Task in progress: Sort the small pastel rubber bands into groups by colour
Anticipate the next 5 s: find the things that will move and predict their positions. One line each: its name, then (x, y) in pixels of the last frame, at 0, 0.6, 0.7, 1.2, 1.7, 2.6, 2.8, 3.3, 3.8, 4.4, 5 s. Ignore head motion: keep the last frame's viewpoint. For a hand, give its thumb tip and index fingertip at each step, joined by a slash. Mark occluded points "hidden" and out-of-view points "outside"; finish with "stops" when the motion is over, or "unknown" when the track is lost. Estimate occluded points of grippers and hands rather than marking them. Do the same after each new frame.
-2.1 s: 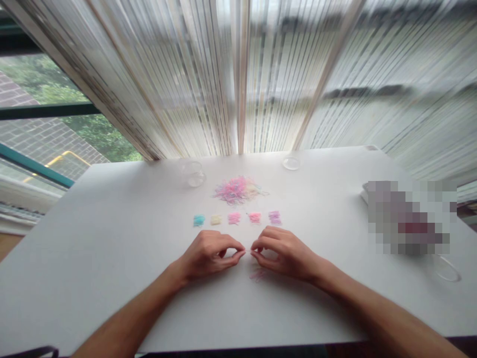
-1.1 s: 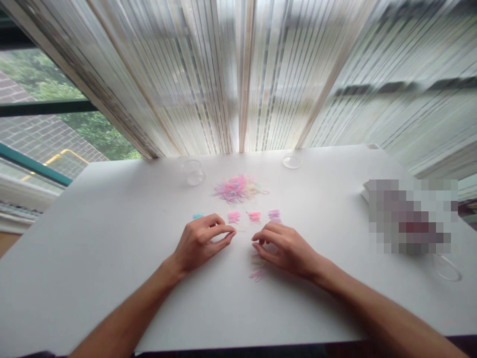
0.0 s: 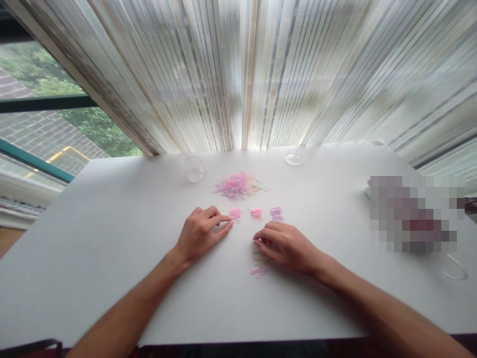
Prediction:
pale yellow rubber band: hidden hidden hidden (258, 254) (258, 256) (258, 260) (256, 260) (256, 258) (250, 250) (250, 250) (250, 245)
left hand: (229, 222)/(230, 222) (232, 220)/(231, 221) (233, 222)/(233, 224) (252, 260)/(254, 252) (251, 265)/(253, 256) (249, 262)/(249, 256) (246, 258)/(248, 259) (246, 256)/(247, 257) (241, 247)/(243, 251) (245, 250)/(249, 250) (240, 246)/(245, 249)
right hand: (259, 242)/(256, 245) (266, 239)/(263, 244) (267, 244)/(265, 250) (267, 261)/(269, 261) (268, 262)/(268, 264) (271, 256)/(270, 260) (267, 251)/(262, 255) (268, 255)/(266, 260) (260, 253)/(257, 250) (254, 251)/(255, 254) (259, 246)/(257, 251)

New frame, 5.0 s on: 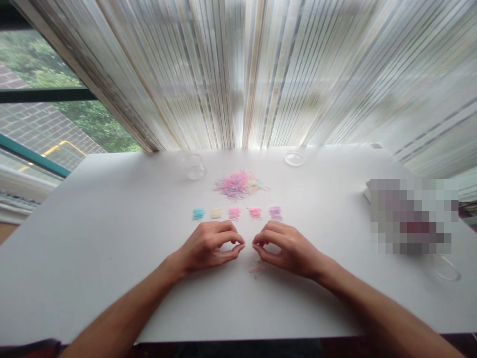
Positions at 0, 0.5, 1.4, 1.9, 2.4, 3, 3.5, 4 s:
pale yellow rubber band: (249, 244) (216, 210) (215, 210) (215, 210) hidden hidden hidden hidden
coral pink rubber band: hidden hidden hidden hidden hidden (261, 262) (256, 244) (253, 239)
left hand: (239, 244)/(244, 247) (209, 211)/(211, 211) (208, 211)/(210, 211) (209, 212)/(211, 212) (238, 243)/(241, 240) (257, 273)/(257, 264) (250, 246)/(251, 248) (246, 239)/(250, 240)
right hand: (258, 244)/(256, 250) (260, 239)/(256, 244) (259, 240)/(257, 246) (260, 239)/(257, 245) (272, 250)/(269, 254) (271, 253)/(270, 257) (264, 242)/(262, 246) (261, 239)/(259, 244)

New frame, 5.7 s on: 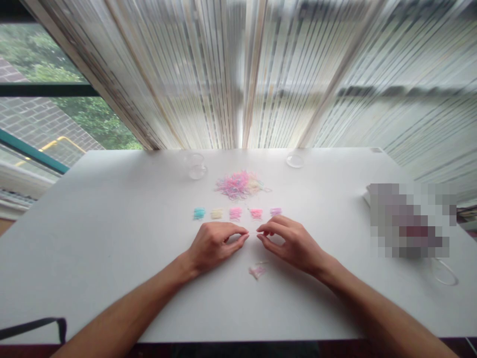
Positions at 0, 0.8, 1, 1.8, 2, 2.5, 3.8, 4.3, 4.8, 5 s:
coral pink rubber band: (253, 234) (259, 221) (258, 219) hidden hidden hidden hidden hidden hidden hidden
pale yellow rubber band: hidden hidden hidden (255, 271) (256, 269) (254, 255) (251, 248) (255, 275) (252, 271) (251, 270)
left hand: (245, 236)/(248, 236) (246, 238)/(248, 237) (246, 238)/(248, 237) (244, 269)/(251, 271) (246, 268)/(251, 273) (245, 253)/(250, 256) (245, 248)/(248, 249) (247, 279)/(249, 280) (239, 277)/(244, 278) (238, 277)/(242, 277)
right hand: (262, 235)/(259, 236) (267, 220)/(264, 222) (266, 220)/(263, 222) (273, 264)/(272, 270) (273, 265)/(270, 270) (263, 261)/(262, 264) (259, 252)/(256, 254) (264, 277)/(260, 281) stops

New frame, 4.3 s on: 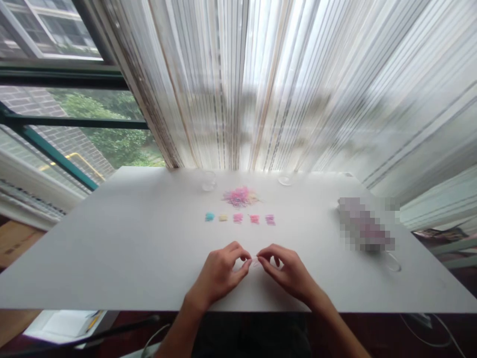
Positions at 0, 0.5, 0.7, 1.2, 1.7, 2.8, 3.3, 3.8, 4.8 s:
pale yellow rubber band: (254, 259) (252, 257) (251, 256) (250, 259) (250, 264) (241, 252) (236, 158) (223, 216) (223, 221)
left hand: (248, 262)/(249, 263) (242, 260)/(246, 263) (242, 260)/(244, 262) (240, 259)/(241, 262) (245, 265)/(248, 267) (234, 254)/(236, 256) (233, 157)/(232, 161) (217, 216)/(219, 217) (218, 221)/(218, 221)

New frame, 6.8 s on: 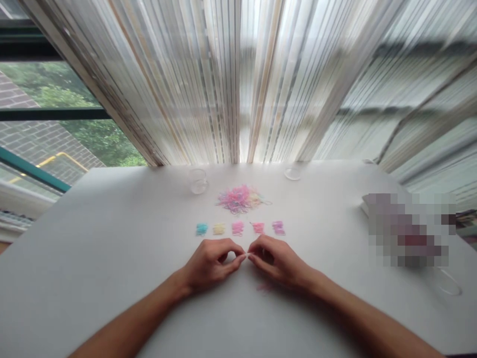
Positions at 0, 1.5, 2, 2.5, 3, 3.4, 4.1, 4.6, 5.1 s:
pale yellow rubber band: (247, 256) (246, 253) (224, 227) (220, 230) (220, 232) (220, 234) (223, 234) (223, 234) hidden
left hand: (242, 258)/(244, 259) (240, 254)/(242, 255) (218, 229)/(220, 229) (212, 230)/(214, 231) (212, 232)/(214, 233) (214, 233)/(215, 233) (218, 234)/(215, 235) (218, 233)/(216, 235) (251, 282)/(251, 276)
right hand: (252, 256)/(251, 258) (253, 256)/(250, 259) (253, 254)/(251, 260) (253, 256)/(250, 260) (253, 256)/(249, 261) (252, 257)/(250, 261) (252, 257)/(250, 262) (254, 256)/(252, 262) (284, 286)/(276, 285)

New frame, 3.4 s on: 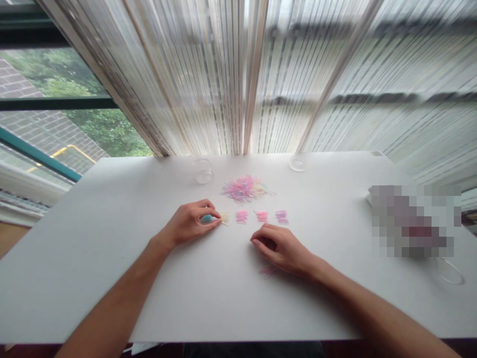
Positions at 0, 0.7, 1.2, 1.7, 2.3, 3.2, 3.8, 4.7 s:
pink rubber band: hidden hidden hidden (264, 269) (263, 268) (256, 251) (253, 242) (253, 240)
left hand: (218, 220)/(219, 220) (223, 221)/(220, 222) (222, 220)/(220, 222) (254, 266)/(254, 260) (258, 267)/(256, 269) (248, 252)/(254, 252) (245, 241)/(249, 243) (247, 242)/(249, 243)
right hand: (256, 243)/(253, 247) (255, 243)/(253, 247) (257, 242)/(255, 247) (286, 270)/(278, 269) (274, 268)/(272, 271) (262, 256)/(260, 252) (260, 250)/(258, 249) (259, 243)/(257, 246)

